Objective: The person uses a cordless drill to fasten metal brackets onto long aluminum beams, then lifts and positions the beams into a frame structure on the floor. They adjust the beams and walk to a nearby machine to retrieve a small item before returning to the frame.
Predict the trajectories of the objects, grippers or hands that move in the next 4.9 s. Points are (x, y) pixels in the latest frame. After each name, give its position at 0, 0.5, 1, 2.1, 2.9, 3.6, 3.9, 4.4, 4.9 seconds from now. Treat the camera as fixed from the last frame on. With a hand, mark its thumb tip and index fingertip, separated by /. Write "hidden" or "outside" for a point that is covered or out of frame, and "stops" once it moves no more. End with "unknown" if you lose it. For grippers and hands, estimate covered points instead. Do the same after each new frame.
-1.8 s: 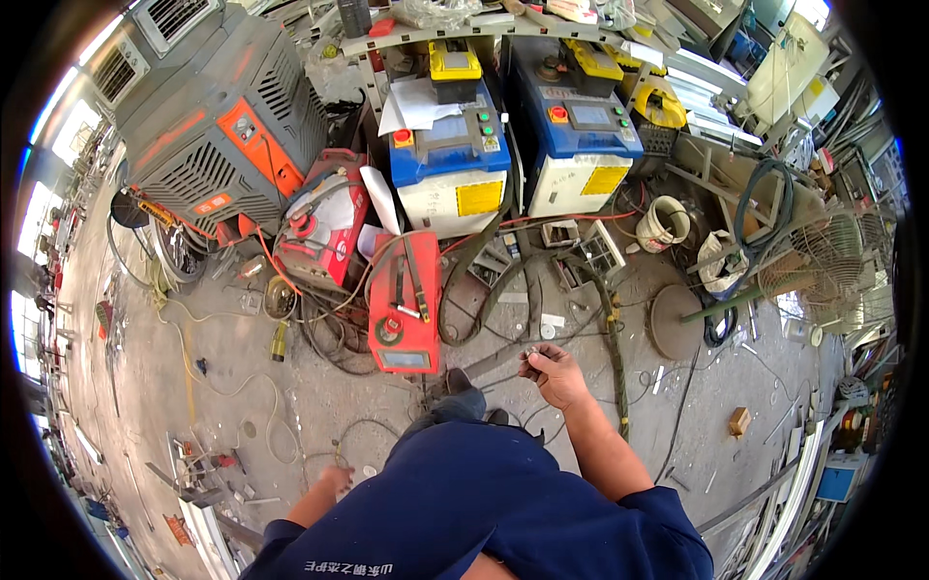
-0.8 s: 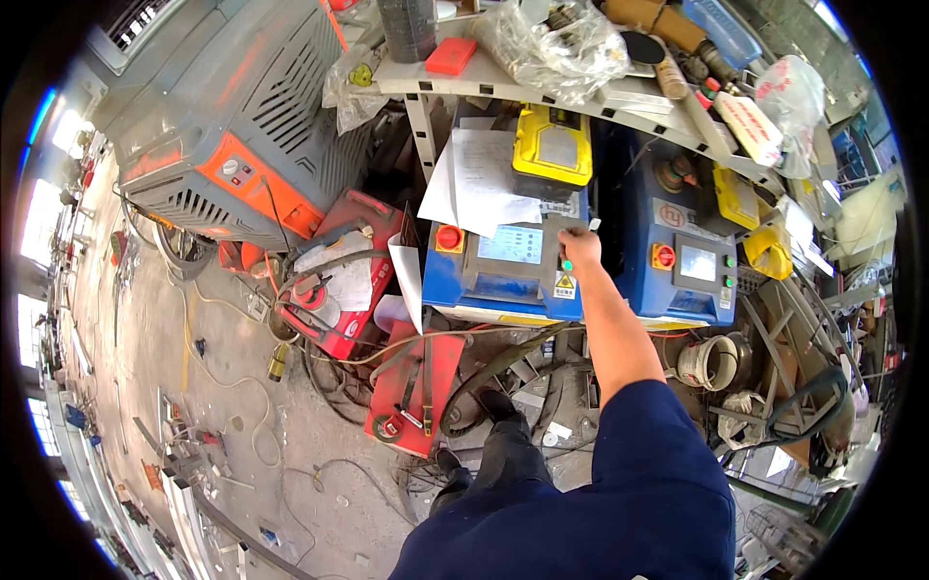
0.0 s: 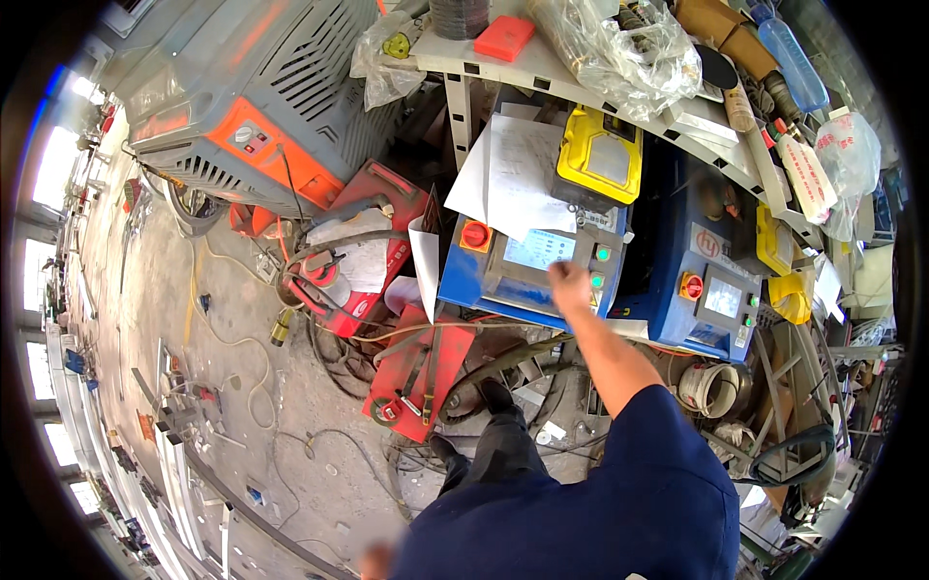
left hand: (387, 546)/(383, 543) (379, 532)/(377, 528) (382, 537)/(382, 536) (410, 556)/(412, 557) (423, 557)/(428, 560) (485, 562)/(497, 562) (521, 557)/(537, 554) outside (468, 579)/(478, 575)
right hand: (553, 264)/(553, 270) (545, 396)/(558, 392) (526, 425)/(534, 416) (538, 423)/(547, 420) (572, 429)/(579, 438) (459, 350)/(468, 354) (380, 393)/(388, 390) (354, 479)/(360, 472) (350, 495)/(354, 487)

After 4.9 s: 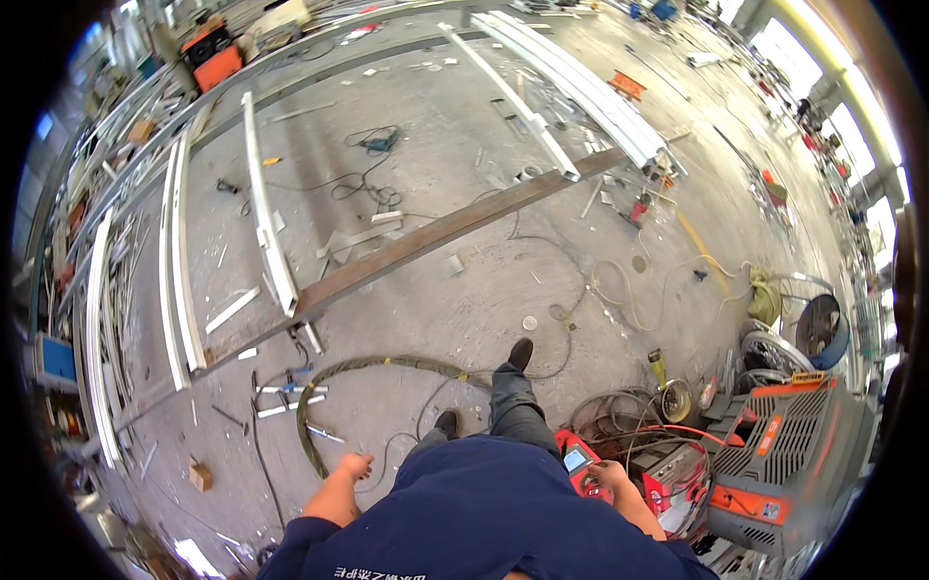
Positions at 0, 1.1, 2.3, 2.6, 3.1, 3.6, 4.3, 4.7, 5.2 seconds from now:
left hand: (370, 454)/(368, 463) (452, 264)/(441, 273) (525, 241)/(517, 257) (538, 239)/(532, 251) (502, 235)/(499, 240) (502, 222)/(498, 225) (505, 238)/(502, 251) (506, 230)/(504, 242) (513, 222)/(508, 233)
right hand: (588, 467)/(588, 469) (638, 340)/(637, 345) (654, 216)/(654, 221) (642, 199)/(641, 205) (663, 237)/(662, 243) (662, 236)/(662, 242) (654, 225)/(653, 231) stops

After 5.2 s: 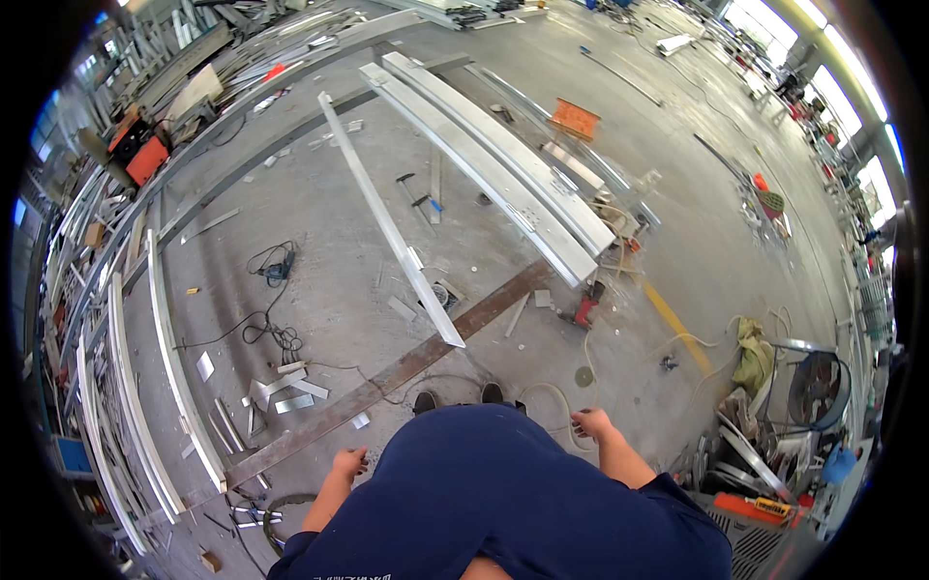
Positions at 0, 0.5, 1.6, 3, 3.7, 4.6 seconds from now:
small pen-like marking tool: hidden hidden hidden hidden (535, 196) (449, 121)
left hand: (366, 449)/(365, 457) (361, 448)/(362, 456) (368, 448)/(369, 457) (349, 441)/(347, 452) (401, 253)/(376, 263) (392, 243)/(372, 246)

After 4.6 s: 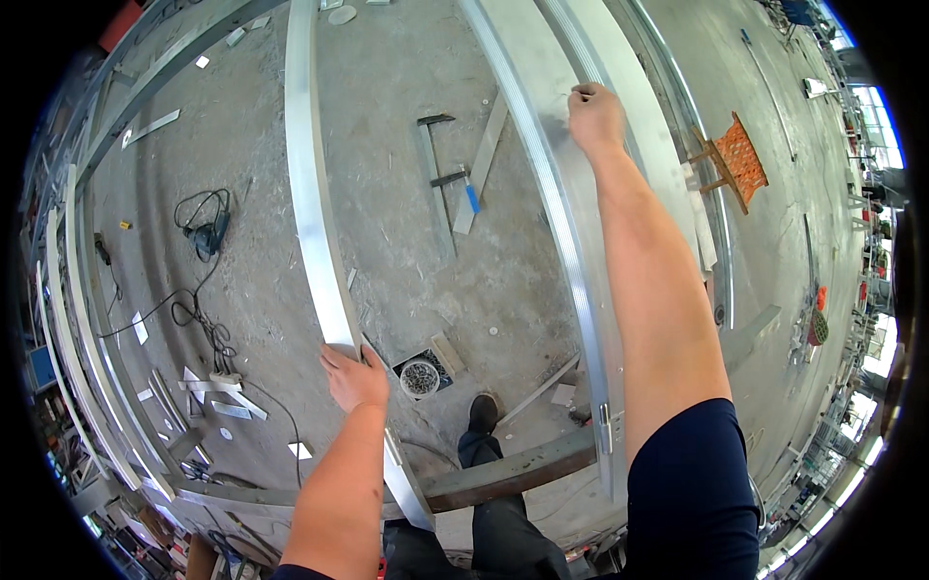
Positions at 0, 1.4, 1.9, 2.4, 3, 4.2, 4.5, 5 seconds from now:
small pen-like marking tool: (582, 93) (627, 184) (629, 266) (636, 270) (625, 275) (630, 307) (637, 315) (637, 347)
right hand: (571, 93)/(572, 92) (617, 183)/(617, 182) (618, 265)/(616, 260) (629, 269)/(628, 263) (619, 273)/(619, 264) (625, 309)/(625, 301) (629, 314)/(629, 307) (632, 346)/(633, 341)

